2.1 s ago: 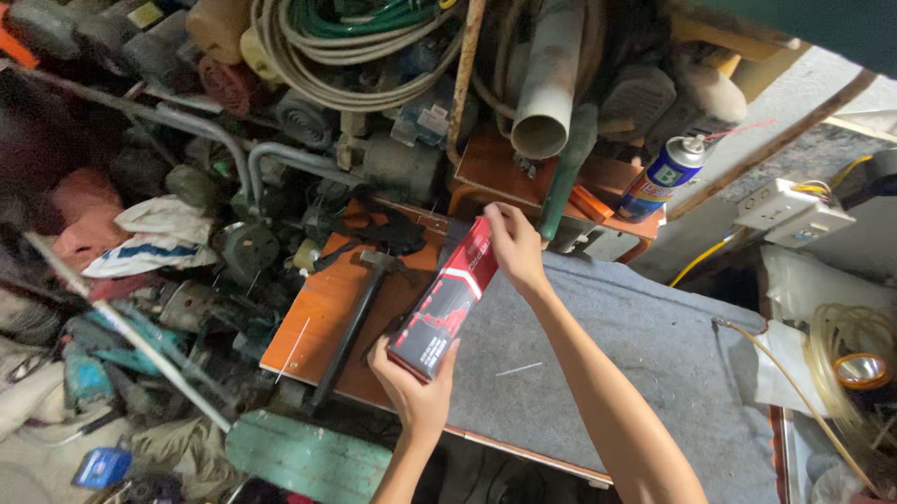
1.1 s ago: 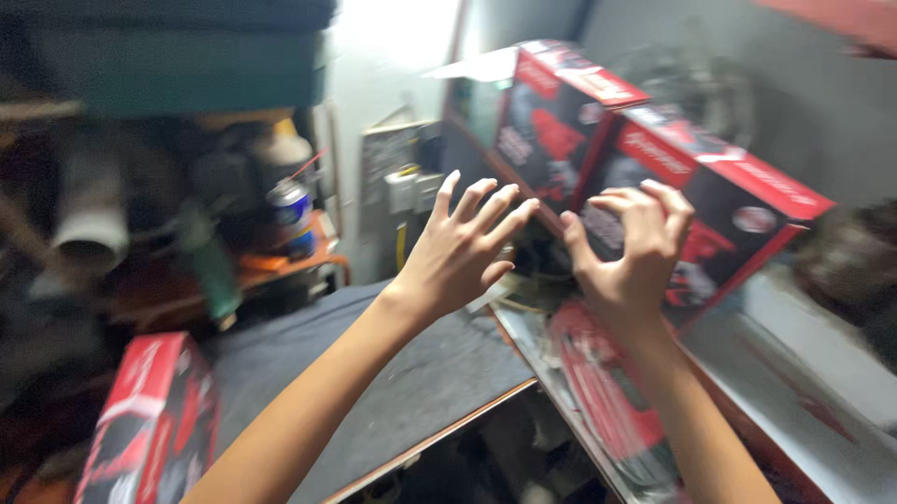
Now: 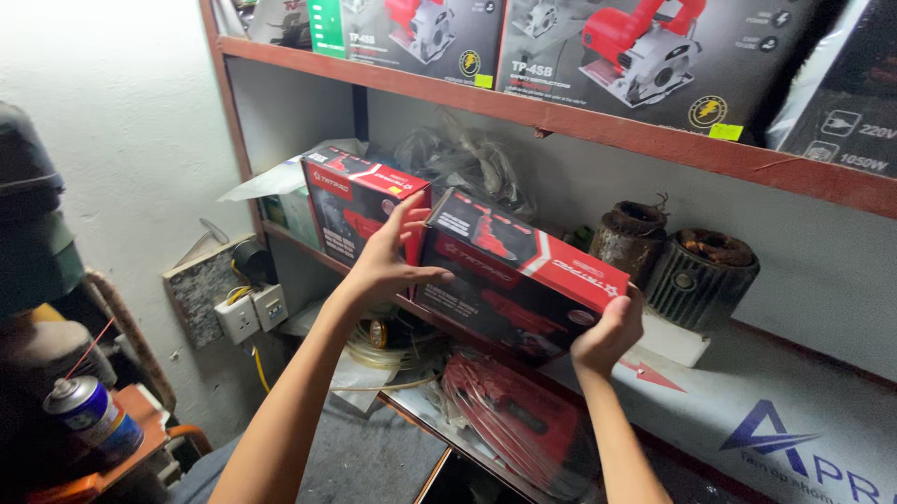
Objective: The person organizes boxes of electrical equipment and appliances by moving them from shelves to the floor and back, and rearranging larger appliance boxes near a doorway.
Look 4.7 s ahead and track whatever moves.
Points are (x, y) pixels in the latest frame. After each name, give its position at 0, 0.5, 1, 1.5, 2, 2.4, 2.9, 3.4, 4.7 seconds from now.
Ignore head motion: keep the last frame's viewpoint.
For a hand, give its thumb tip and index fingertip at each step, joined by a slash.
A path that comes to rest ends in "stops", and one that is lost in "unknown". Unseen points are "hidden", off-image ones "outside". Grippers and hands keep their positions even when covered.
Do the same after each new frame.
red and black drill box: (516, 280) (458, 320) outside outside outside outside stops
red and black drill box: (357, 210) (357, 210) (357, 210) (357, 210) (357, 210) (357, 210) (357, 210) (363, 227) outside
left hand: (445, 278)/(425, 191) (388, 380)/(340, 292) outside outside outside outside (348, 338)/(330, 295) (346, 316)/(329, 282) outside
right hand: (623, 298)/(610, 280) (584, 282)/(545, 260) (219, 379)/(197, 404) outside outside outside (403, 255)/(429, 233) (376, 183)/(417, 189) (186, 446)/(178, 468)

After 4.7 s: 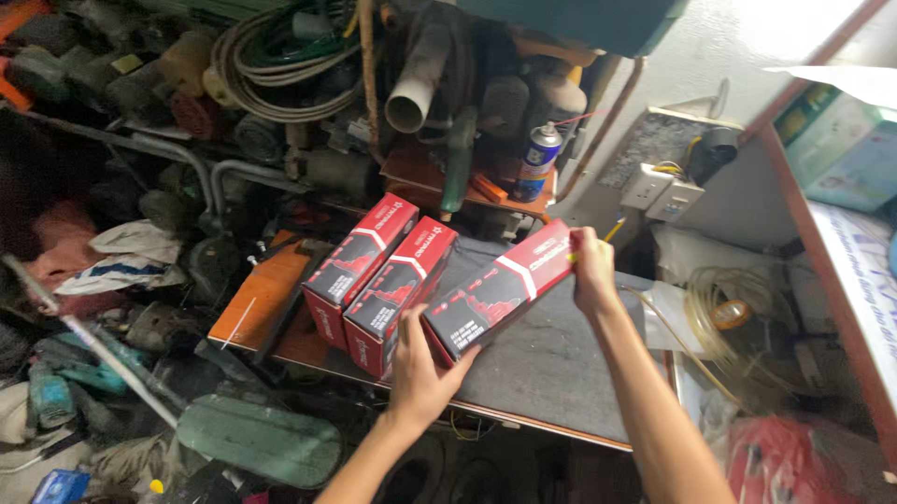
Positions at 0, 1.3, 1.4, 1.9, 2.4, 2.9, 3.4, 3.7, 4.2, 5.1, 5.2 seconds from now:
red and black drill box: (498, 294) (449, 299) (449, 299) (449, 299) hidden hidden hidden hidden hidden hidden hidden
left hand: (475, 347)/(426, 303) outside outside unknown
right hand: (581, 228)/(563, 235) outside/(506, 468) outside outside unknown

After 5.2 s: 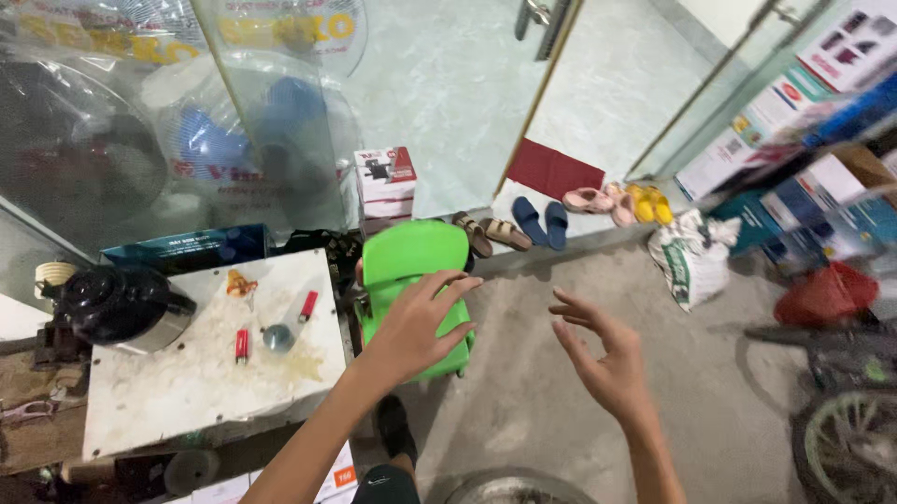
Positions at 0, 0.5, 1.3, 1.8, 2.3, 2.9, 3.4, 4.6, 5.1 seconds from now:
blue plastic bottle: hidden hidden hidden (223, 254) (255, 269) (224, 201) (314, 231) (431, 420) (419, 419)
left hand: (470, 329)/(477, 282) (362, 220)/(353, 193) (293, 248)/(278, 243) (233, 265)/(230, 259) (248, 269)/(246, 272) (220, 197)/(197, 197) (305, 209)/(271, 212) (447, 414)/(433, 418) (428, 420)/(418, 421)
right hand: (556, 326)/(560, 290) (405, 202)/(397, 177) (325, 200)/(314, 199) (253, 254)/(249, 246) (250, 246)/(255, 248) (269, 213)/(266, 205) (326, 266)/(303, 236) (462, 397)/(451, 393) (447, 401)/(434, 399)

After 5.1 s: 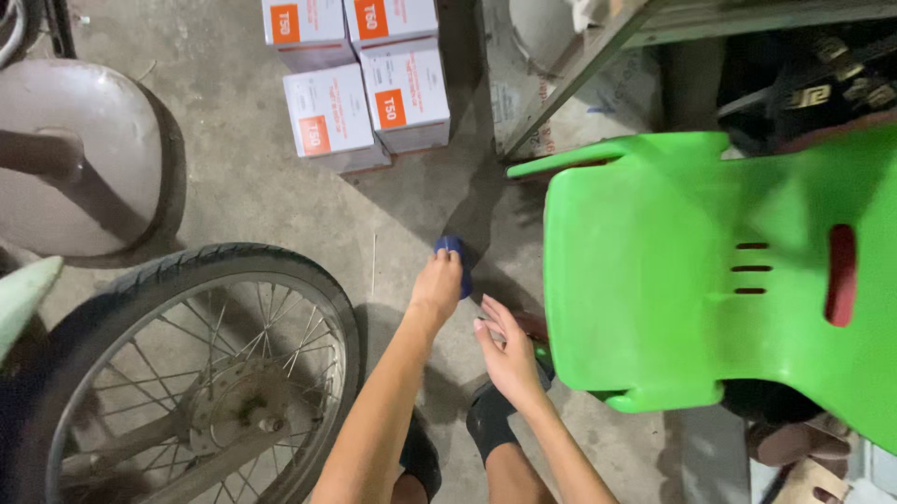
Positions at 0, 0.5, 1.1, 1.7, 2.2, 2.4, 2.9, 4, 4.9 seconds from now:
blue plastic bottle: outside outside outside outside outside outside hidden (374, 302) (386, 288)
left hand: (449, 279)/(451, 261) (598, 218)/(591, 193) outside outside outside outside unknown
right hand: (478, 324)/(485, 298) (770, 296)/(737, 250) outside outside outside outside unknown

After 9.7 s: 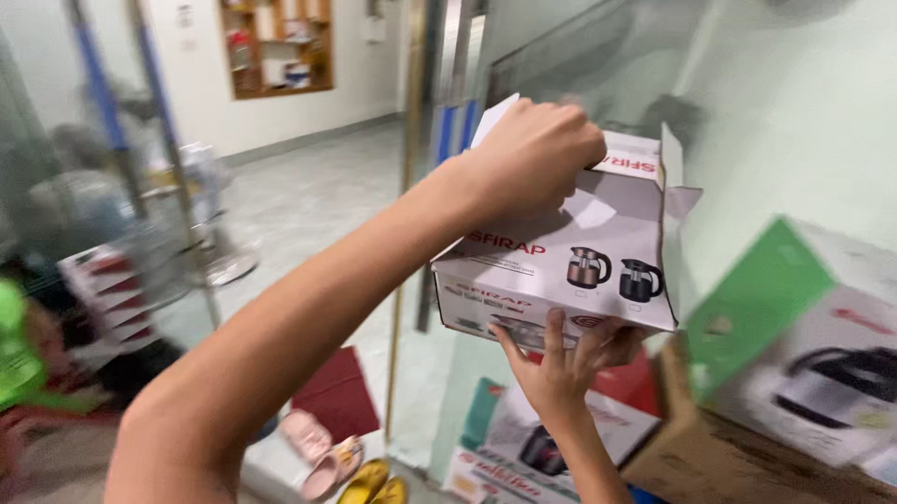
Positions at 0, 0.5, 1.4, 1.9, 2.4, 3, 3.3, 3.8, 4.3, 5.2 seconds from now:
white electric kettle box: (558, 245) (155, 325) outside outside outside (39, 418) (20, 408) (20, 408) (20, 408) hidden
left hand: (557, 192)/(563, 172) (124, 283)/(116, 275) outside outside outside (62, 461)/(68, 457) (38, 464)/(50, 458) outside outside (112, 387)/(154, 335)
right hand: (495, 332)/(554, 313) (200, 438)/(226, 373) outside outside (24, 461)/(68, 443) (57, 457)/(96, 441) (63, 449)/(87, 440) outside outside (114, 410)/(168, 384)

